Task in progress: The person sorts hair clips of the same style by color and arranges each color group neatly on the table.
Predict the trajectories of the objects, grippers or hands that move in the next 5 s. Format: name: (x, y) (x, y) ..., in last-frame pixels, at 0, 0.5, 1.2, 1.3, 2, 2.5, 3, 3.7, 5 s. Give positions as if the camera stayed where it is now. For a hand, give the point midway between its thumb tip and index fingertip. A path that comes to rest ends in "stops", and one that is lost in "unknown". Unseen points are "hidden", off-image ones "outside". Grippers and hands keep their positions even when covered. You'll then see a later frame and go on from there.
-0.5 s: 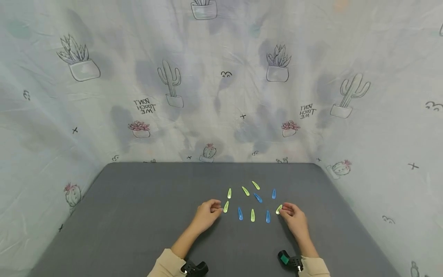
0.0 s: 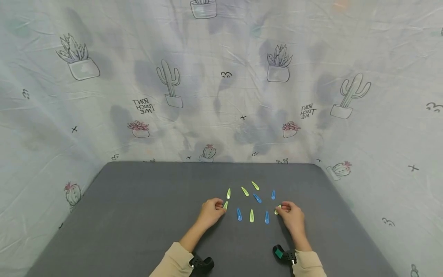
green hair clip: (226, 205) (226, 205) (226, 207) (226, 206) (218, 203) (197, 195) stops
green hair clip: (278, 210) (278, 210) (279, 208) (279, 208) (278, 206) (278, 206) (278, 207) (279, 207) (239, 199)
left hand: (223, 209) (224, 208) (222, 208) (221, 208) (215, 204) (194, 196) (188, 196) stops
right hand: (279, 208) (279, 208) (280, 206) (280, 205) (278, 204) (279, 204) (280, 205) (280, 205) (237, 196)

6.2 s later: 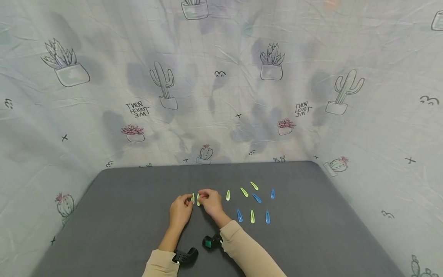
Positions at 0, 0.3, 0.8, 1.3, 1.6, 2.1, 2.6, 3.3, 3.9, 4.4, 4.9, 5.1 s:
green hair clip: (253, 217) (253, 217) (253, 217) (253, 217) (253, 217) (253, 217) (253, 217) (253, 217) (253, 217) (253, 213) (253, 209) (252, 207)
right hand: (195, 197) (194, 196) (194, 197) (195, 196) (198, 195) (211, 199) (230, 205) (249, 208) (250, 212) (250, 214) (252, 208) (250, 206)

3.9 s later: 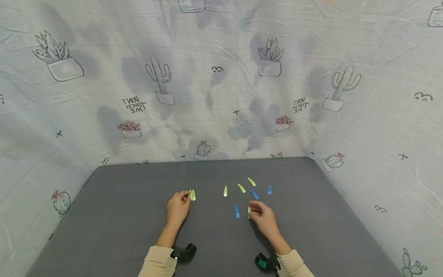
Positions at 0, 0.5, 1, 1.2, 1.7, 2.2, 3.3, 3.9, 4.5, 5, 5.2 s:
green hair clip: (249, 212) (250, 210) (250, 206) (249, 205) (243, 203) (228, 200) (203, 196) (198, 194) stops
right hand: (247, 210) (247, 211) (248, 206) (247, 204) (240, 202) (226, 200) (200, 196) (196, 192) stops

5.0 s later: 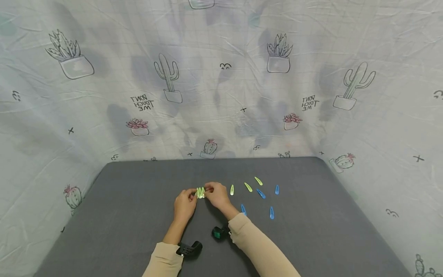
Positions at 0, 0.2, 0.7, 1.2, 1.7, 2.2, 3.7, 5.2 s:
green hair clip: (232, 190) (232, 190) (232, 190) (232, 190) (232, 190) (232, 189) (233, 187) (211, 194)
right hand: (202, 190) (204, 190) (218, 191) (231, 188) (231, 191) (230, 189) (230, 185) (209, 192)

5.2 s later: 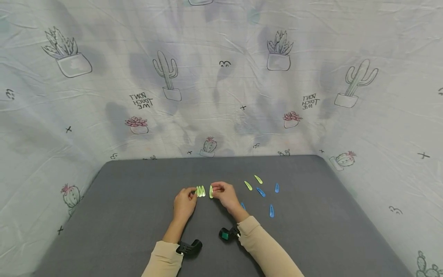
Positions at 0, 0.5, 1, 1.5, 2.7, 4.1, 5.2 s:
right hand: (209, 191) (205, 189) (205, 189) (205, 189) (214, 185) (248, 183) (245, 183)

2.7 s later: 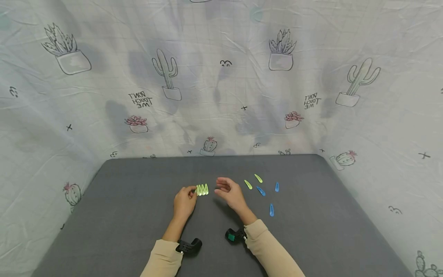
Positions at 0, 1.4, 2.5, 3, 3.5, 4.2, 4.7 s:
green hair clip: (248, 185) (248, 185) (247, 184) (247, 184) (244, 183) (230, 188) (220, 191)
right hand: (214, 186) (248, 183) (246, 183) (244, 184) (242, 183) (229, 187) (218, 191)

